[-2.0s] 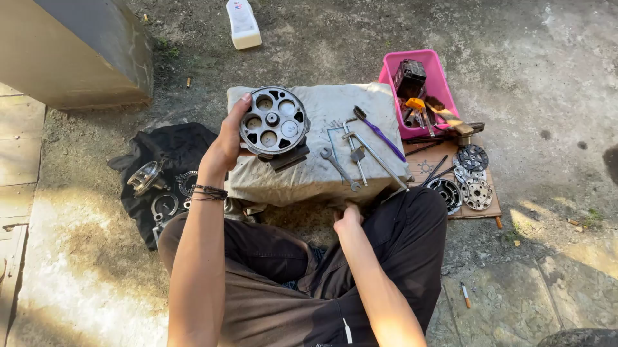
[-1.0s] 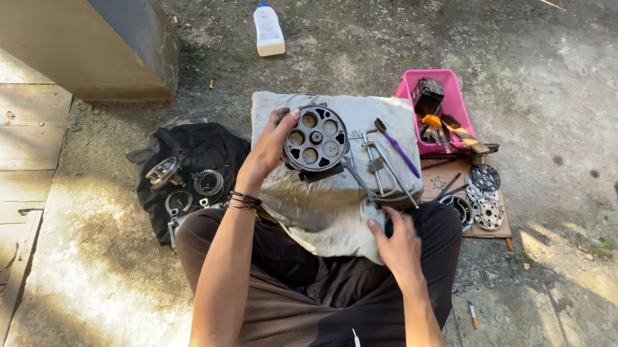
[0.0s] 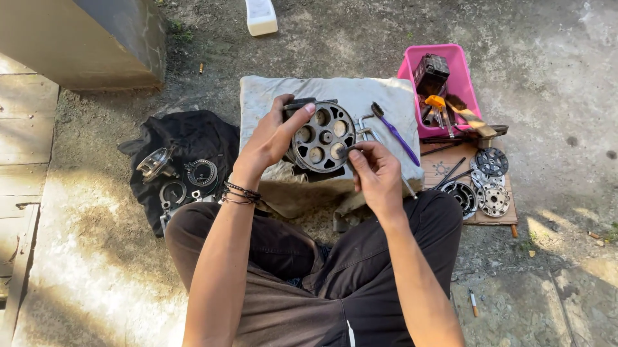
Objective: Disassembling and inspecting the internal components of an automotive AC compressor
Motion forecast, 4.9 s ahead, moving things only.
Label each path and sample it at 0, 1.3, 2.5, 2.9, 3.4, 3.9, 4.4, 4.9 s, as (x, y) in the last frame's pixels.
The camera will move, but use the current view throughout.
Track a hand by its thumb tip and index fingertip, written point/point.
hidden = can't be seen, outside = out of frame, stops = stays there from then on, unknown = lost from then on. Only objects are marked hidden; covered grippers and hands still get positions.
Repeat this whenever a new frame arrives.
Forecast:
metal AC compressor body: (320, 138) (335, 151) (323, 158) (317, 145) (302, 121) (304, 126) (300, 133) (308, 136)
left hand: (317, 107)/(292, 100) (342, 131)/(307, 107) (317, 157)/(293, 111) (313, 147)/(284, 105) (288, 112)/(278, 104) (285, 107)/(265, 104) (289, 135)/(268, 116) (320, 163)/(271, 123)
right hand: (352, 151)/(352, 150) (349, 164)/(351, 170) (315, 204)/(356, 150) (300, 181)/(352, 126) (297, 158)/(329, 87) (296, 154)/(336, 104) (304, 140)/(331, 125) (318, 148)/(325, 145)

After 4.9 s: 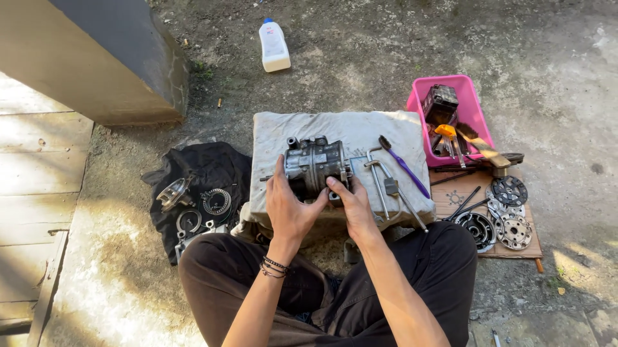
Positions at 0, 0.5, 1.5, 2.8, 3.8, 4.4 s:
metal AC compressor body: (316, 167) (296, 171) (296, 170) (324, 171) (316, 169) (316, 169)
left hand: (329, 192)/(281, 155) (290, 191)/(263, 159) (303, 179)/(263, 144) (338, 195)/(307, 142) (389, 247)/(390, 226) (450, 250)/(458, 231)
right hand: (327, 177)/(334, 173) (306, 193)/(335, 179) (325, 216)/(333, 193) (347, 204)/(346, 192) (520, 239)/(532, 232) (518, 229)/(520, 227)

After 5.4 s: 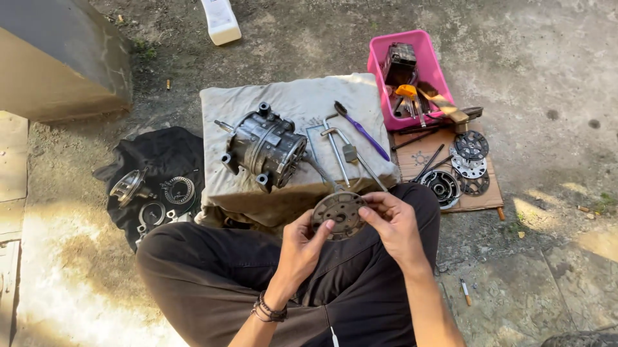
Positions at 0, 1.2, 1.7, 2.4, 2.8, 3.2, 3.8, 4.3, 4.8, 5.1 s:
round perforated valve plate: (339, 215) (322, 207) (319, 223) (201, 223) (263, 225) (270, 220) (233, 204) (216, 191) (212, 209) (207, 207)
stained white cloth: (301, 140) (301, 140) (301, 140) (301, 140) (301, 140) (318, 134) (276, 147) (283, 145) stops
left hand: (331, 224)/(335, 213) (322, 224)/(313, 210) (326, 228)/(315, 233) (189, 239)/(193, 225) (208, 223)/(217, 217) (217, 187)/(217, 186) (174, 206)/(171, 194) (201, 216)/(212, 186) (220, 227)/(208, 177) (205, 222)/(195, 175)
right hand: (360, 215)/(360, 199) (343, 218)/(345, 201) (337, 227)/(336, 224) (304, 213)/(303, 205) (279, 226)/(275, 225) (288, 221)/(287, 223) (255, 201)/(248, 195) (224, 201)/(217, 191) (216, 218)/(220, 229) (213, 217)/(218, 232)

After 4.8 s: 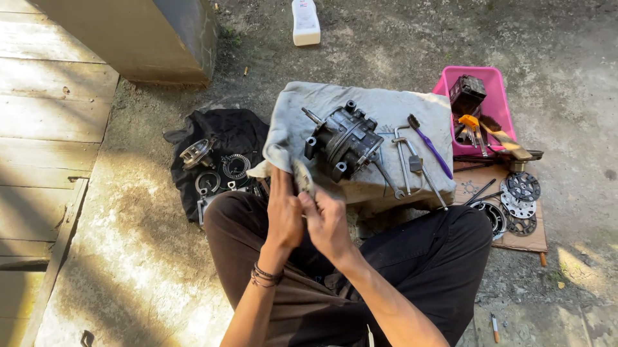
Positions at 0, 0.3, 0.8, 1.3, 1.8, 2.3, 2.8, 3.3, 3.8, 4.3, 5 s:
round perforated valve plate: (302, 180) (296, 178) (287, 173) (279, 177) (261, 173) (268, 176) (272, 186) (250, 193) (255, 191) (244, 194) (255, 182)
left hand: (296, 200)/(284, 157) (284, 194)/(272, 153) (267, 182)/(273, 176) (268, 177)/(265, 178) (245, 172)/(246, 175) (260, 186)/(268, 166) (263, 189)/(278, 174) (243, 188)/(256, 165) (241, 192)/(251, 171) (228, 178)/(233, 181) (222, 175)/(252, 141)
right hand: (298, 191)/(294, 203) (293, 190)/(292, 205) (302, 164)/(296, 172) (299, 189)/(285, 164) (284, 184)/(284, 176) (271, 176)/(269, 152) (280, 161)/(286, 136) (259, 191)/(253, 169) (259, 178)/(254, 168) (278, 174)/(275, 159) (268, 179)/(261, 174)

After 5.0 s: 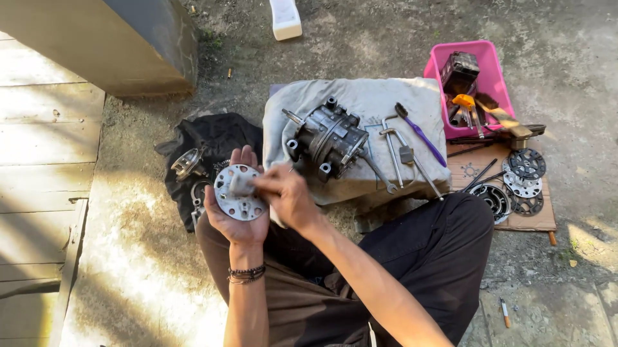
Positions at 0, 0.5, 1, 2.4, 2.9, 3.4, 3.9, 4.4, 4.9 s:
round perforated valve plate: (240, 193) (252, 193) (211, 205) (390, 190) (408, 181) (398, 178) (365, 169) (359, 165) (357, 164)
left hand: (205, 190)/(234, 151) (222, 189)/(249, 152) (180, 194)/(179, 186) (304, 209)/(296, 210) (260, 196)/(260, 196) (325, 196)/(266, 130) (339, 188)/(297, 126) (332, 190)/(294, 130) (329, 191)/(294, 129)
right hand: (256, 187)/(247, 183) (267, 177)/(258, 170) (267, 212)/(258, 193) (362, 213)/(414, 164) (376, 199)/(432, 160) (373, 198)/(417, 158) (343, 189)/(381, 147) (337, 189)/(376, 144) (339, 191)/(374, 141)

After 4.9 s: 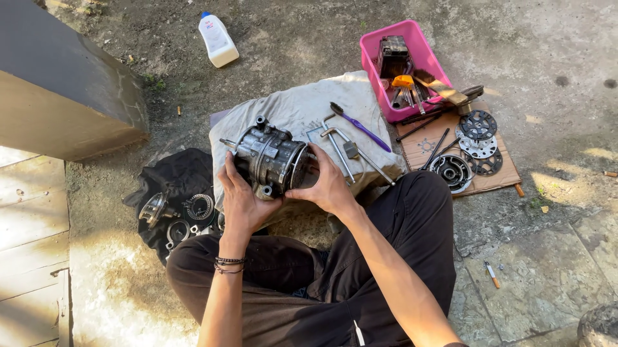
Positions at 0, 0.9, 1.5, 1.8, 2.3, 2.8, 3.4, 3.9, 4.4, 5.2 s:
metal AC compressor body: (267, 159) (268, 160) (268, 160) (267, 159) (268, 159) (267, 160) (259, 161) (268, 168) (272, 172) (271, 175)
round perforated valve plate: (299, 169) (299, 170) (300, 171) (300, 170) (300, 170) (298, 172) (285, 163) (262, 170) (256, 176) (263, 179)
left hand: (280, 201)/(227, 151) (283, 199)/(227, 153) (282, 199)/(229, 153) (282, 199)/(229, 153) (282, 201)/(228, 154) (281, 202)/(226, 153) (283, 196)/(226, 162) (283, 203)/(264, 189) (285, 205)/(262, 186) (290, 209)/(262, 186)
right hand: (287, 198)/(311, 143) (285, 199)/(311, 145) (283, 200)/(310, 146) (284, 199)/(311, 145) (285, 200)/(310, 145) (282, 199)/(309, 146) (270, 193)/(298, 137) (257, 206)/(257, 136) (268, 211)/(266, 137) (276, 213)/(276, 141)

